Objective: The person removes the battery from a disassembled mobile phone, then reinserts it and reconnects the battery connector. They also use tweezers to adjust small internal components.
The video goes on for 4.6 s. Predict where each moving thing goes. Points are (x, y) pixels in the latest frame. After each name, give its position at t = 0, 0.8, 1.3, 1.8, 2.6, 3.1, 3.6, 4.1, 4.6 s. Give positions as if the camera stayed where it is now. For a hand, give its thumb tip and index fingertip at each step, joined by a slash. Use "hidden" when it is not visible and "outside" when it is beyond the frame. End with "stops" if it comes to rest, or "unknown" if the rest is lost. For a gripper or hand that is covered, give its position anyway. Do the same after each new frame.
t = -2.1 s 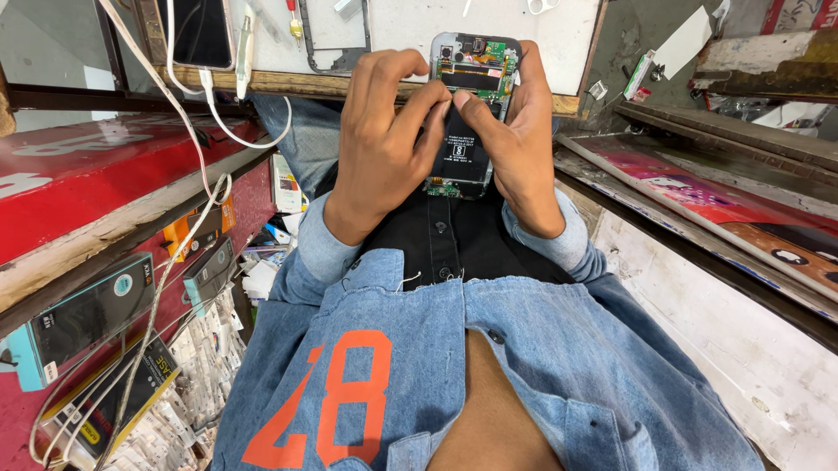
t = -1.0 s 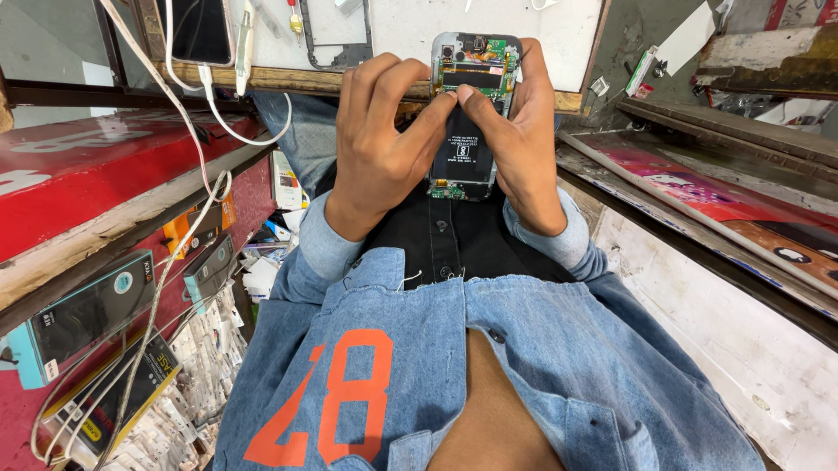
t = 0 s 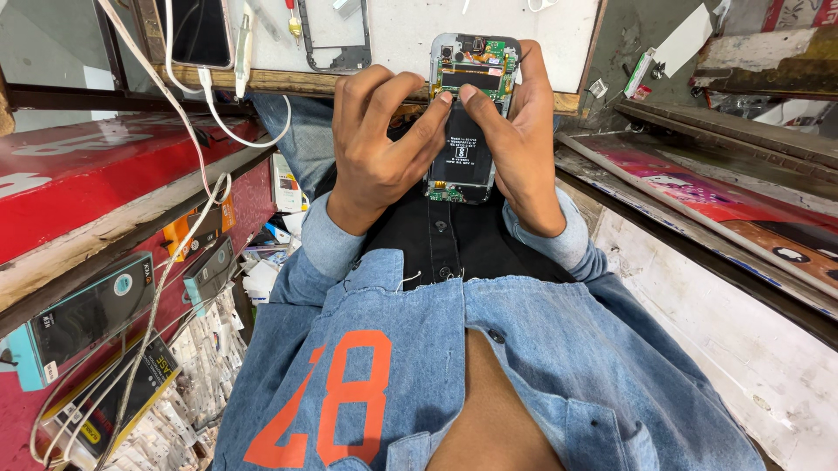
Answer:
disassembled mobile phone: (470, 118) (468, 117) (467, 119) (462, 125) (461, 121) (458, 127) (459, 127) (460, 126) (453, 136)
black phone battery: (465, 147) (463, 145) (462, 146) (457, 154) (454, 151) (453, 156) (454, 154) (454, 152) (447, 160)
left hand: (444, 115)/(447, 94) (443, 117)/(437, 101) (446, 105)/(435, 93) (441, 122)/(433, 106) (440, 111)/(433, 99) (435, 110)/(427, 100) (433, 110)/(428, 98) (432, 111)/(427, 99) (430, 115)/(427, 108)
right hand: (464, 88)/(486, 58) (464, 85)/(483, 55) (457, 86)/(479, 57) (449, 96)/(475, 63) (453, 92)/(476, 63) (449, 96)/(475, 61) (448, 101)/(473, 61) (447, 94)/(474, 50) (438, 128)/(445, 108)

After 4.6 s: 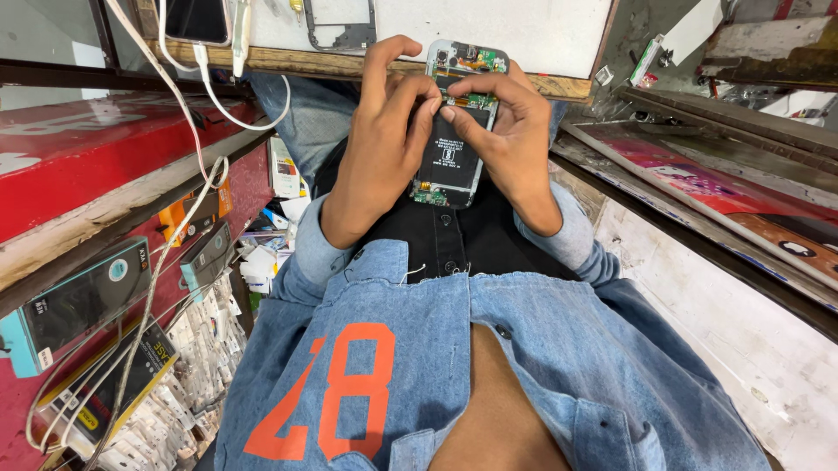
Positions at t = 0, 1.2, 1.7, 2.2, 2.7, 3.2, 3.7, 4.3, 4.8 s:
disassembled mobile phone: (458, 124) (449, 34) (455, 11) stops
black phone battery: (452, 149) (448, 47) (451, 30) (447, 29) (446, 31) (445, 33) (446, 34) stops
left hand: (436, 102)/(432, 94) (417, 33)/(404, 14) (450, 60)/(426, 8) (433, 8)/outside outside outside (430, 9)/outside (434, 18)/outside (435, 18)/outside
right hand: (443, 115)/(450, 94) (464, 39)/outside (466, 22)/outside (455, 17)/outside (456, 18)/outside (459, 22)/outside (463, 26)/outside (469, 6)/outside outside

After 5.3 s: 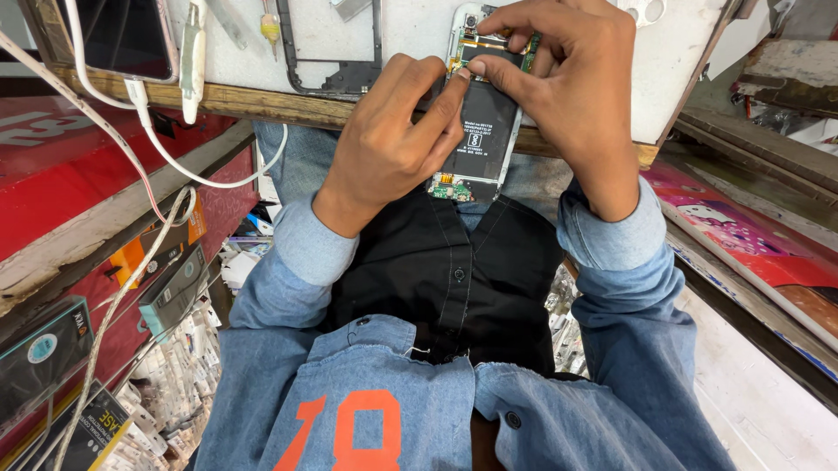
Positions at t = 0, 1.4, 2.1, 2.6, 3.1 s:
disassembled mobile phone: (483, 102) (481, 102) (474, 100) (472, 102) (466, 106)
black phone battery: (481, 130) (477, 127) (470, 122) (468, 124) (463, 123)
left hand: (454, 106)/(464, 71) (456, 177)/(460, 139) (438, 173)/(431, 157) (434, 180)/(435, 156) (441, 200)/(427, 189)
right hand: (474, 57)/(489, 20) (485, 68)/(507, 29) (484, 61)/(526, 70) (491, 65)/(521, 66) (484, 62)/(524, 78)

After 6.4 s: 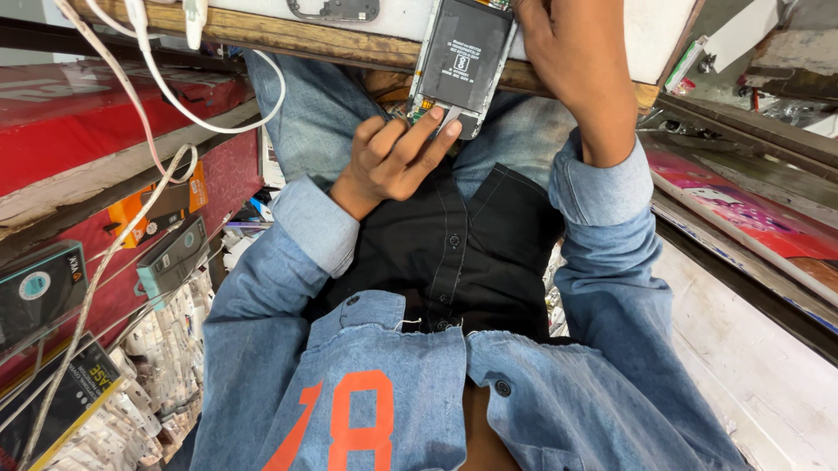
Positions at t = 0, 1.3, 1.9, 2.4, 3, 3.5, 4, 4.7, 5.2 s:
disassembled mobile phone: (466, 39) (454, 39) (453, 27) (453, 27) (458, 37) (461, 44) (456, 40) (456, 40) (465, 39)
black phone battery: (465, 55) (511, 48) stops
flat metal tweezers: (448, 120) (442, 100) (438, 89) (486, 79) (604, 14) stops
left hand: (444, 129)/(459, 119) (441, 122)/(456, 105) (439, 122)/(446, 92) (467, 97)/(470, 61) (431, 56)/(443, 16) (451, 3)/outside outside/(437, 1) (444, 7)/outside (450, 33)/outside

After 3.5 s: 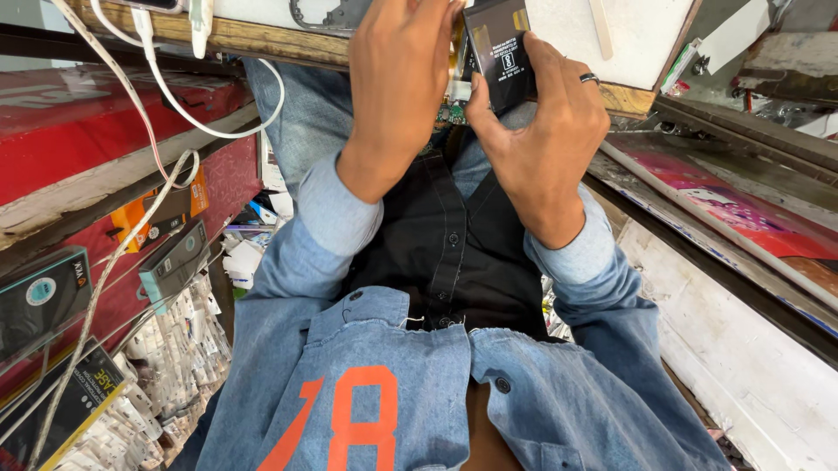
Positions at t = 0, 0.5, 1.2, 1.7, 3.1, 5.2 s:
disassembled mobile phone: (458, 52) (452, 48) (453, 49) (462, 48) (466, 27) (468, 9)
left hand: (448, 12)/outside outside/(433, 10) (441, 16)/outside (447, 42)/(452, 8) (447, 23)/outside (447, 44)/outside
right hand: (483, 82)/(533, 38) (478, 85)/(529, 38) (479, 85)/(528, 39) (482, 86)/(534, 38) (482, 88)/(535, 35) outside

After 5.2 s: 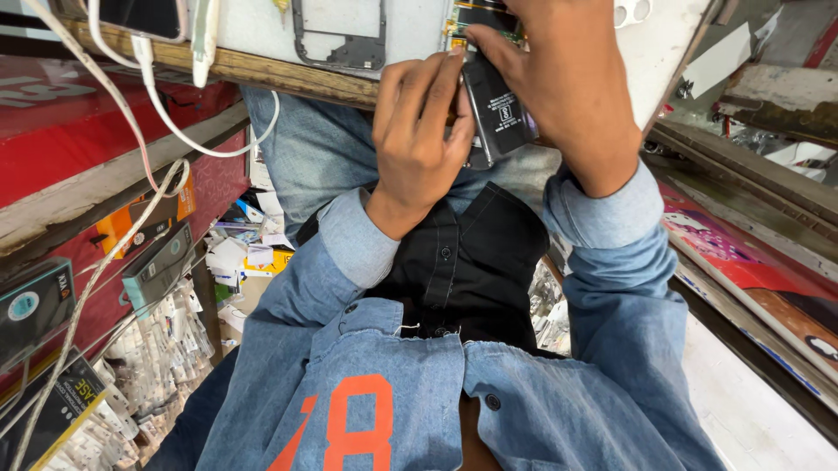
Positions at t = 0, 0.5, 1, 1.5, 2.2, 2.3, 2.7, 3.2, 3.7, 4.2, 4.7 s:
left hand: (453, 90)/(455, 49) (448, 93)/(449, 51) (450, 99)/(454, 52) (457, 108)/(460, 47) (456, 92)/(452, 56) (455, 92)/(451, 57) (457, 84)/(449, 56) (458, 84)/(450, 53) (455, 90)/(455, 52) (451, 85)/(448, 48) (455, 79)/(450, 48)
right hand: (481, 32)/outside (482, 42)/(484, 18) (481, 34)/(485, 17) (491, 168)/(490, 85) (509, 136)/(520, 124) (508, 138)/(521, 124) (507, 140)/(525, 128) (510, 140)/(527, 128) (507, 143)/(525, 130) stops

